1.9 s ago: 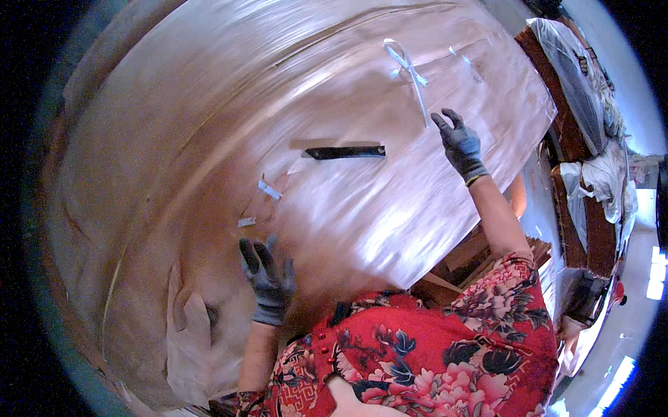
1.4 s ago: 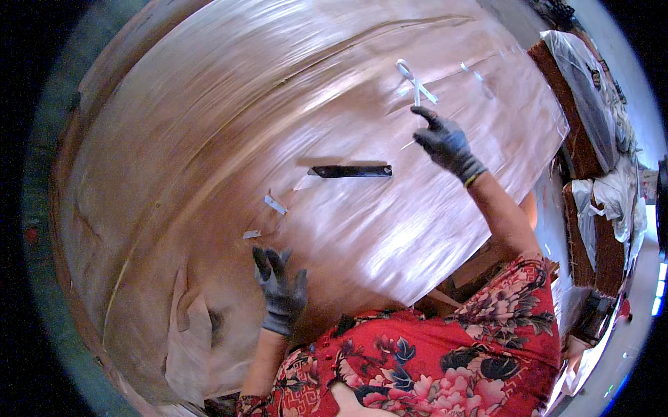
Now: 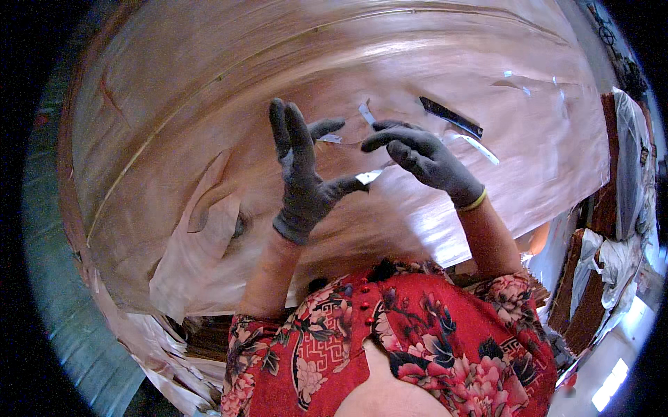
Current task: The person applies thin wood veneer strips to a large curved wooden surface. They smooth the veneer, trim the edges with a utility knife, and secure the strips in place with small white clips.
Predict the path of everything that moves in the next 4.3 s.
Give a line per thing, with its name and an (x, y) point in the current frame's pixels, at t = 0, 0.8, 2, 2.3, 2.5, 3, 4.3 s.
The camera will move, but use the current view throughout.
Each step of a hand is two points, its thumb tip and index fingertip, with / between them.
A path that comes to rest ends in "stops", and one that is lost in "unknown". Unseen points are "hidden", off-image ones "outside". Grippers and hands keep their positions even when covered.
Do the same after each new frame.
black utility knife: (452, 118) (452, 118) (452, 118) (452, 118) (452, 118) (452, 118) (465, 95)
long white tape strip: (464, 142) (474, 143) (474, 143) (467, 140) (506, 137) (449, 57) (408, 19)
left hand: (372, 182)/(296, 104) (351, 155)/(332, 109) (389, 163)/(391, 132) (394, 164)/(399, 137) (398, 164)/(404, 137) (352, 189)/(333, 161) (341, 146)/(319, 118)
right hand: (388, 155)/(372, 151) (394, 142)/(398, 153) (406, 148)/(415, 150) (454, 167)/(451, 163) (559, 141)/(553, 128) (397, 3)/(390, 4) (463, 105)/(463, 99)

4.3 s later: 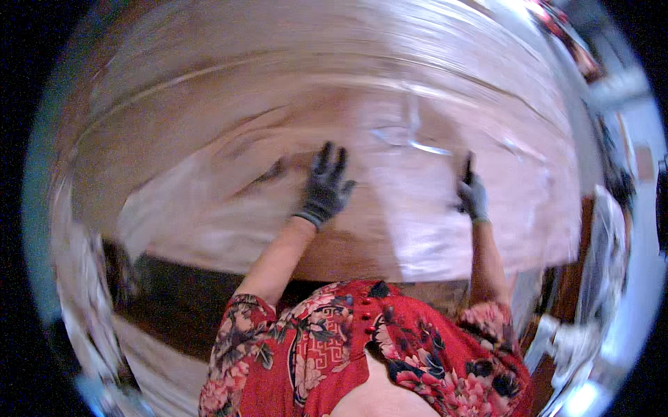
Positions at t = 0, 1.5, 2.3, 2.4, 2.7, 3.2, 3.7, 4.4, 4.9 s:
black utility knife: (468, 175) (361, 186) (328, 124) (321, 122) (326, 122) (282, 119) (295, 137) (354, 140) (299, 102)
long wood veneer offcut: (204, 177) (275, 99) (255, 98) (250, 97) (241, 94) (230, 95) (233, 96) (256, 101) (240, 99)
left hand: (350, 185)/(344, 153) (312, 116)/(318, 105) (282, 129)/(289, 112) (283, 128)/(289, 110) (278, 122)/(276, 92) (279, 120)/(277, 97) (278, 122)/(272, 94) (284, 132)/(260, 90) (290, 129)/(266, 89)
right hand: (461, 184)/(463, 179) (345, 183)/(349, 174) (322, 136)/(321, 134) (323, 128)/(322, 136) (328, 130)/(328, 141) (296, 130)/(289, 116) (298, 144)/(310, 145) (369, 143)/(363, 141) (321, 108)/(320, 106)

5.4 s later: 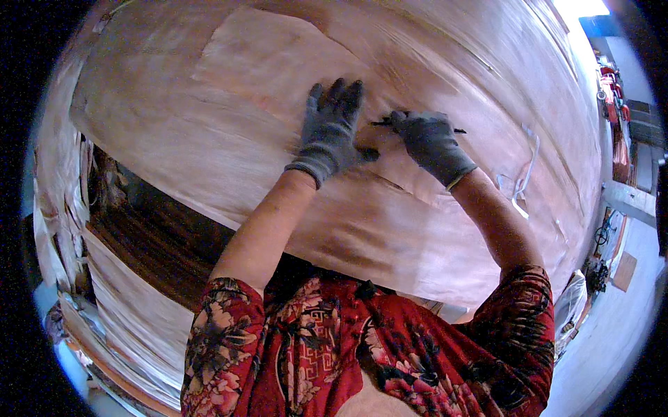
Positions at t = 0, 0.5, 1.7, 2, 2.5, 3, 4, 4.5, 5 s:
black utility knife: (397, 123) (437, 168) (428, 148) (413, 140) (416, 143) (412, 139) (414, 148) (414, 161) (414, 161)
long white tape strip: (527, 172) (527, 172) (527, 172) (527, 172) (527, 172) (527, 172) (527, 172) (526, 131) (509, 126)
long wood veneer offcut: (329, 104) (346, 106) (344, 106) (330, 92) (315, 101) (207, 16) (202, 44) stops
leaf-shaped veneer patch: hidden hidden hidden hidden (395, 146) (390, 153) (423, 171) stops
left hand: (373, 149)/(360, 83) (366, 148)/(354, 80) (365, 149)/(354, 81) (344, 123)/(335, 56) (297, 45)/(312, 20) (119, 29)/(124, 15) (364, 173)/(391, 142) (358, 178)/(374, 142) (357, 184)/(373, 148)
right hand: (402, 126)/(397, 121) (440, 177)/(444, 174) (417, 163)/(420, 142) (400, 145)/(404, 132) (408, 142)/(414, 134) (402, 148)/(413, 148) (424, 145)/(434, 142) (534, 129)/(534, 133) (511, 129)/(514, 129)

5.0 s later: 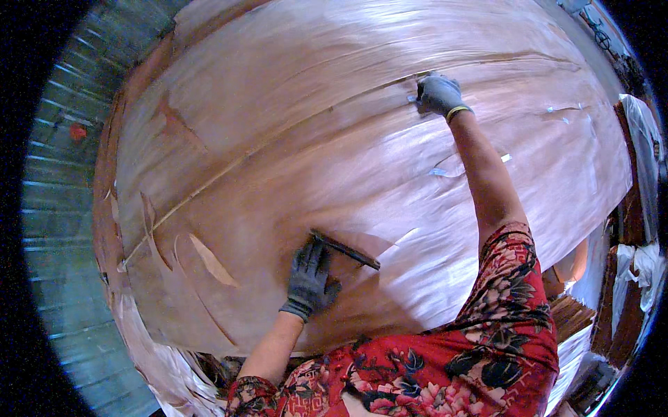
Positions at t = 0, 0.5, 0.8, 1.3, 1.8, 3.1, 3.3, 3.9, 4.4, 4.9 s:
long white tape strip: (420, 99) (500, 152) (558, 237) (398, 247) (394, 233) (424, 325) (413, 342) (308, 289) (325, 257) (309, 246)
left hand: (339, 282)/(327, 251) (338, 277)/(327, 245) (344, 275)/(332, 243) (342, 272)/(342, 247) (358, 270)/(354, 242) (390, 266)/(403, 253) (352, 272)/(356, 255) (299, 290)/(288, 269) (303, 256)/(293, 234) (302, 252)/(295, 237)
right hand: (422, 101)/(425, 96) (536, 110)/(529, 100) (605, 286)/(614, 268) (404, 247)/(400, 248) (401, 236)/(397, 241) (379, 307)/(375, 299) (365, 314)/(359, 299) (309, 297)/(312, 299) (325, 262)/(323, 270) (308, 250)/(309, 258)

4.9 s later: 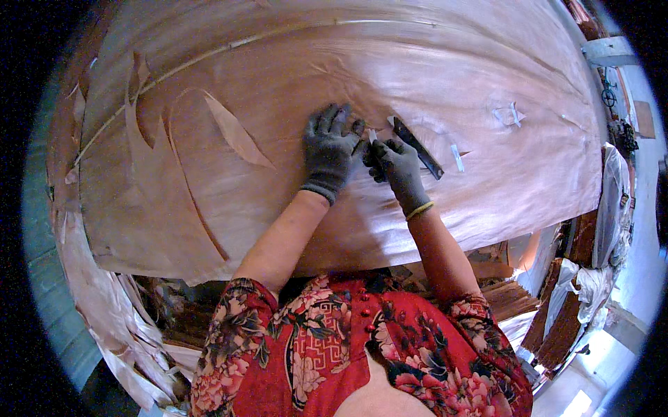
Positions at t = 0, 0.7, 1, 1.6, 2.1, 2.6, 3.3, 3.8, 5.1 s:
long white tape strip: (374, 138) (380, 191) (394, 207) (413, 223) (410, 223) (442, 192) (423, 183) (427, 196) (370, 223)
left hand: (364, 142)/(360, 124) (368, 145)/(371, 127) (371, 153)/(369, 129) (370, 151)/(367, 118) (399, 194)/(415, 172) (398, 197)/(414, 187) (415, 148)/(422, 128) (415, 150)/(422, 128) (361, 208)/(371, 190)
right hand: (377, 140)/(373, 150) (378, 164)/(371, 172) (377, 164)/(376, 178) (409, 162)/(411, 177) (417, 184)/(413, 197) (443, 143)/(436, 151) (423, 134)/(428, 142) (435, 161)/(434, 159) (378, 212)/(376, 200)

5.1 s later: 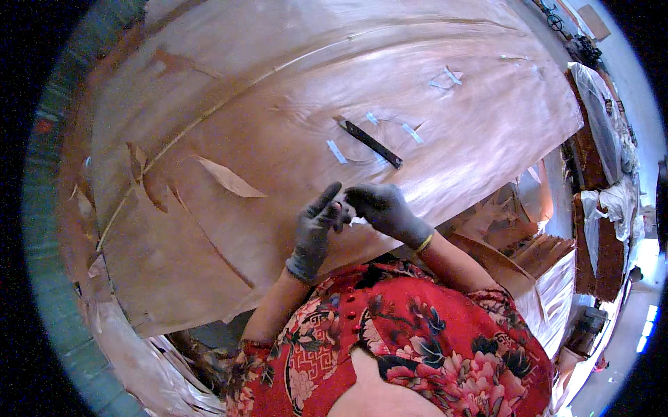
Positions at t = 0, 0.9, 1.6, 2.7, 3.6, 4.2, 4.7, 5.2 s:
black utility knife: (371, 143) (349, 131) (270, 136) (95, 262) (85, 320) (116, 286) (127, 275) (129, 310)
long white tape strip: (350, 212) (248, 321) (248, 376) hidden hidden hidden hidden hidden
long wood veneer offcut: (193, 211) (193, 211) (193, 211) (112, 302) (95, 347) hidden hidden hidden
left hand: (335, 200)/(341, 185) (220, 347)/(226, 349) (247, 395)/(253, 393) (204, 408)/(205, 408) (149, 388)/(151, 389) (112, 344)/(111, 341) (100, 276)/(101, 269) (125, 261)/(126, 257)
right hand: (354, 202)/(348, 192) (345, 152)/(343, 120) (261, 144)/(272, 138) (107, 268)/(103, 256) (89, 320)/(89, 319) (115, 283)/(114, 274) (125, 276)/(128, 269) (125, 306)/(129, 304)

